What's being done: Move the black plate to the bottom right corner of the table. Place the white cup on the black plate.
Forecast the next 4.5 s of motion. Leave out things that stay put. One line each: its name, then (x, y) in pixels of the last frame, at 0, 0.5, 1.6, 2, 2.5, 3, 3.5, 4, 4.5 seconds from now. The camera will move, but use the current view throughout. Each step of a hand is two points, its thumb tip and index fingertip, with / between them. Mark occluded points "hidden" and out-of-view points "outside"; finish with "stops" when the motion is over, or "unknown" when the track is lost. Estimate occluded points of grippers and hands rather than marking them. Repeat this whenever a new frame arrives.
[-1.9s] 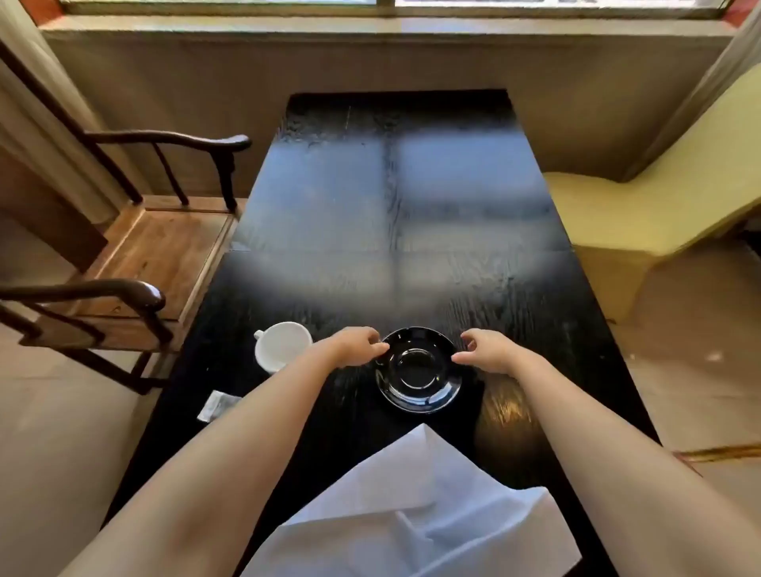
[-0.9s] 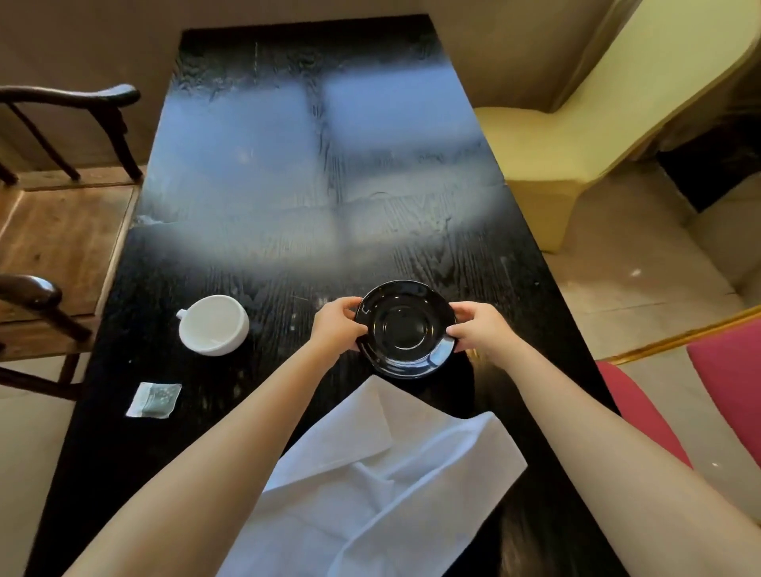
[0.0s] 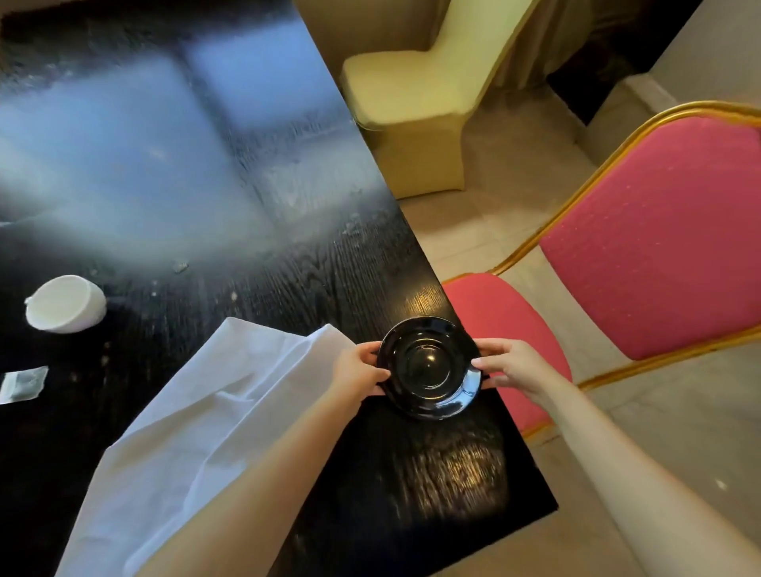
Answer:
black plate: (429, 368) (433, 381) (425, 388) stops
white cup: (65, 305) (65, 305) (65, 305) (65, 305) (65, 305) (64, 304) (55, 281) (219, 265) (444, 336)
left hand: (388, 377)/(390, 347) (391, 392)/(388, 362) (178, 353)/(181, 345) (2, 385)/(16, 373) (19, 345)/(17, 328) (69, 335)/(51, 305) (62, 313)/(27, 273) (184, 260)/(189, 244) (403, 311)/(408, 302)
right hand: (475, 367)/(462, 345) (482, 377)/(470, 358) (334, 311)/(332, 293) (177, 300)/(189, 287) (111, 302)/(114, 268) (80, 331)/(63, 284) (63, 314)/(69, 257) (216, 306)/(220, 239) (434, 378)/(455, 313)

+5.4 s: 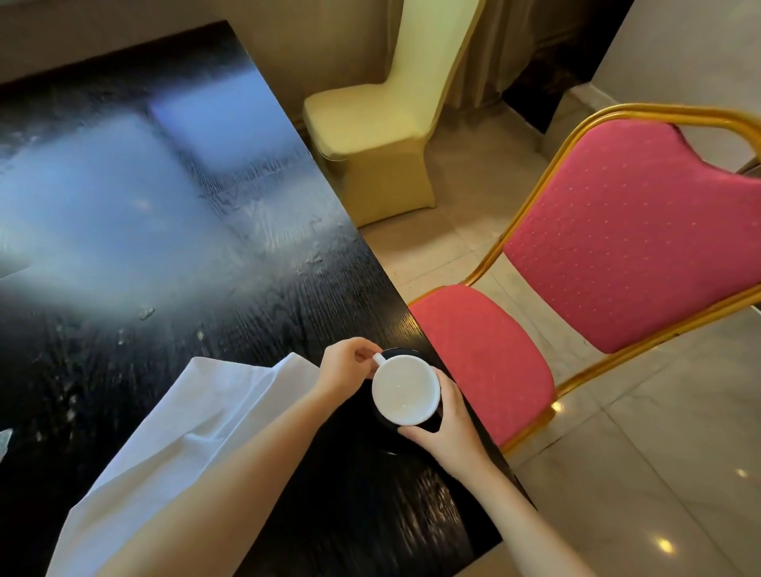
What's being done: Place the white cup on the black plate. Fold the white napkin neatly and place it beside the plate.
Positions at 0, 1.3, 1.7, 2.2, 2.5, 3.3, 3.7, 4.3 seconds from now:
white napkin: (178, 458) (178, 458) (178, 458) (195, 505) (207, 491) (27, 451) outside (26, 299)
left hand: (372, 360)/(378, 354) (25, 467)/(42, 451) outside outside outside outside outside outside
right hand: (395, 426)/(425, 366) (220, 380)/(236, 354) (159, 490)/(172, 446) (143, 477)/(140, 444) (162, 456)/(153, 441) (80, 291)/(104, 296) (36, 201)/(73, 221) (113, 86)/(125, 95)

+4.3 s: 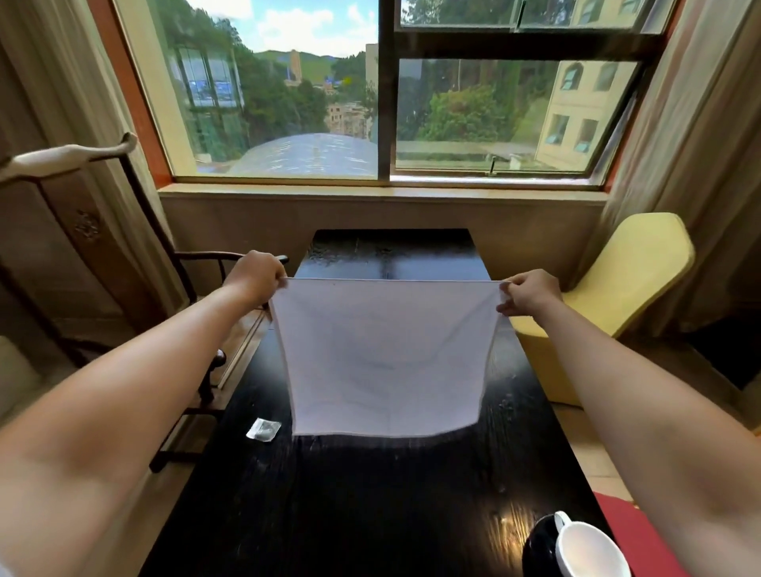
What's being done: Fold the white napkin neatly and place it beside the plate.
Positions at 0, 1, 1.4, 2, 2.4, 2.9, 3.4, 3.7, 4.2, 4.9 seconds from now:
white napkin: (386, 357) (385, 438) (385, 474) (387, 453) (384, 452) (386, 458) (382, 460) (386, 456) (388, 458) (386, 449)
left hand: (281, 279)/(284, 284) (263, 496)/(272, 486) outside (279, 440)/(279, 438) (295, 402)/(295, 404) (301, 398)/(303, 402) (303, 398)/(300, 401) (347, 404)/(346, 388) (330, 419)/(319, 402) (337, 451)/(324, 427)
right hand: (504, 287)/(500, 290) (508, 488)/(494, 479) (505, 531)/(500, 533) (479, 427)/(479, 432) (461, 392)/(458, 399) (458, 390)/(457, 396) (459, 394)/(466, 395) (386, 396)/(385, 382) (423, 413)/(427, 394) (394, 454)/(396, 428)

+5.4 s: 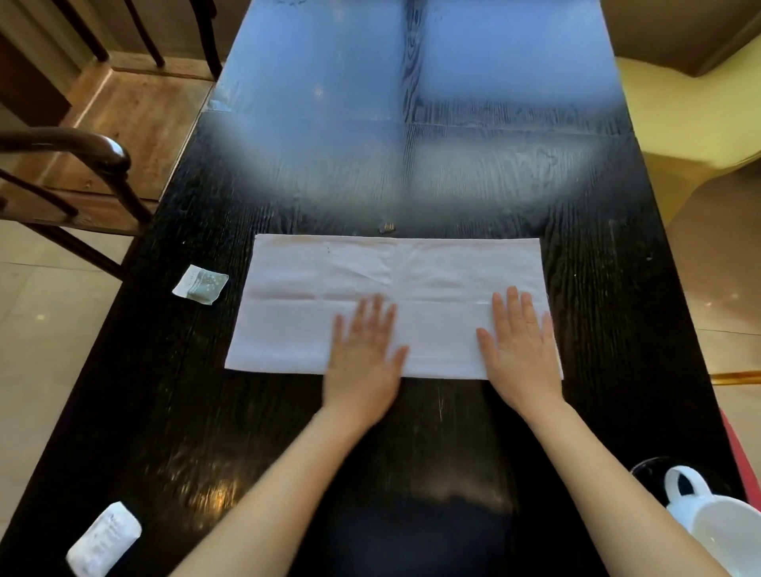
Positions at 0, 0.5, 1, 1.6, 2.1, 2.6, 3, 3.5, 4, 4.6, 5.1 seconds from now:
white napkin: (396, 307) (395, 307) (397, 305) (392, 268) (393, 264) (395, 268) (392, 267) (396, 267) (395, 266) (403, 301) (407, 304)
left hand: (398, 340)/(383, 296) (335, 363)/(323, 316) (248, 366)/(285, 324) (247, 235)/(252, 250) (264, 234)/(253, 242) (347, 258)/(338, 227) (317, 266)/(299, 231) (314, 272)/(294, 231) (258, 278)/(289, 253) (264, 276)/(266, 270) (360, 296)/(360, 260)
right hand: (482, 328)/(502, 289) (452, 375)/(456, 319) (526, 358)/(487, 324) (539, 249)/(536, 273) (528, 234)/(535, 252) (366, 265)/(369, 231) (420, 269)/(421, 235) (486, 298)/(495, 245) (533, 285)/(517, 266) (547, 284)/(542, 291) (553, 281)/(536, 279)

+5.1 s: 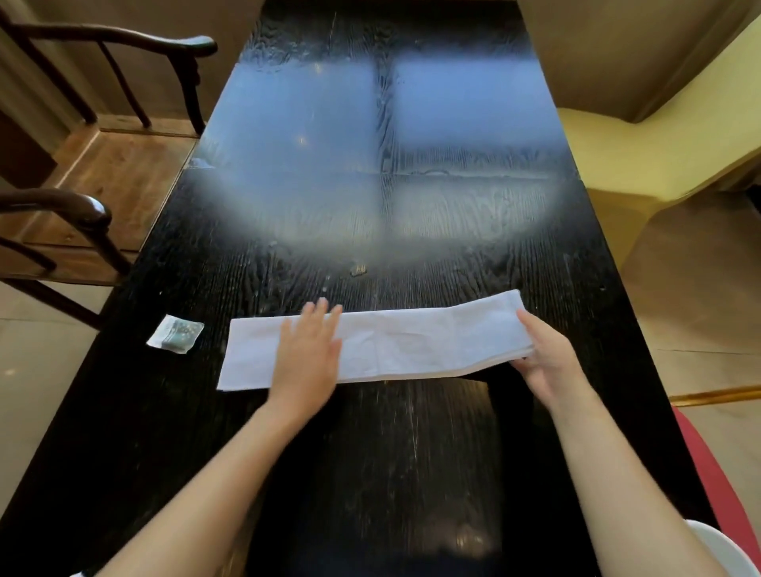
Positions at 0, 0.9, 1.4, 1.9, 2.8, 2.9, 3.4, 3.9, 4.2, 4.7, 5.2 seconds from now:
white napkin: (378, 344) (339, 348) (337, 348) (343, 360) (391, 381) (393, 383) (383, 405) (392, 405) (391, 402) (381, 397) (358, 372)
left hand: (333, 338)/(332, 303) (357, 346)/(350, 310) (342, 343)/(335, 308) (259, 350)/(221, 326) (387, 388)/(382, 357) (392, 391)/(385, 357) (377, 413)/(358, 386) (395, 431)/(383, 385) (428, 506)/(395, 424) (408, 477)/(399, 424) (333, 379)/(348, 378)
right hand: (513, 315)/(500, 313) (368, 353)/(386, 323) (384, 346)/(381, 310) (390, 368)/(392, 329) (404, 404)/(426, 355) (403, 410)/(429, 364) (387, 391)/(380, 353) (411, 399)/(392, 348) (475, 431)/(424, 397) (446, 421)/(433, 411) (385, 344)/(381, 347)

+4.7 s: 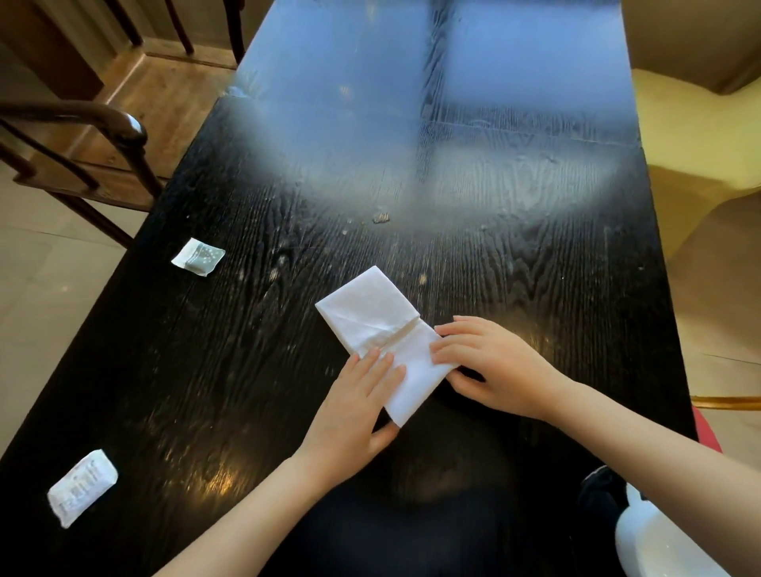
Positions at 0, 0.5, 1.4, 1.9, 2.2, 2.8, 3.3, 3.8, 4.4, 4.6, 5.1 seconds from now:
white napkin: (386, 341) (366, 314) (360, 315) (362, 317) (379, 300) (408, 291) (399, 283) (384, 326) (570, 344) (620, 352) (643, 364)
left hand: (402, 420)/(400, 370) (341, 316)/(356, 317) (326, 312)/(321, 287) (365, 280)/(350, 291) (365, 274)/(370, 266) (385, 230)/(387, 250) (374, 247)/(381, 274) (352, 296)/(362, 323) (528, 304)/(531, 324) (583, 328)/(579, 331) (601, 382)/(645, 348)
right hand: (447, 372)/(436, 361) (398, 291)/(393, 294) (377, 284)/(376, 256) (372, 284)/(388, 253) (412, 268)/(414, 277) (449, 250)/(442, 293) (442, 262)/(429, 293) (424, 306)/(413, 334) (623, 324)/(617, 356) (678, 348)/(655, 358) (679, 393)/(667, 367)

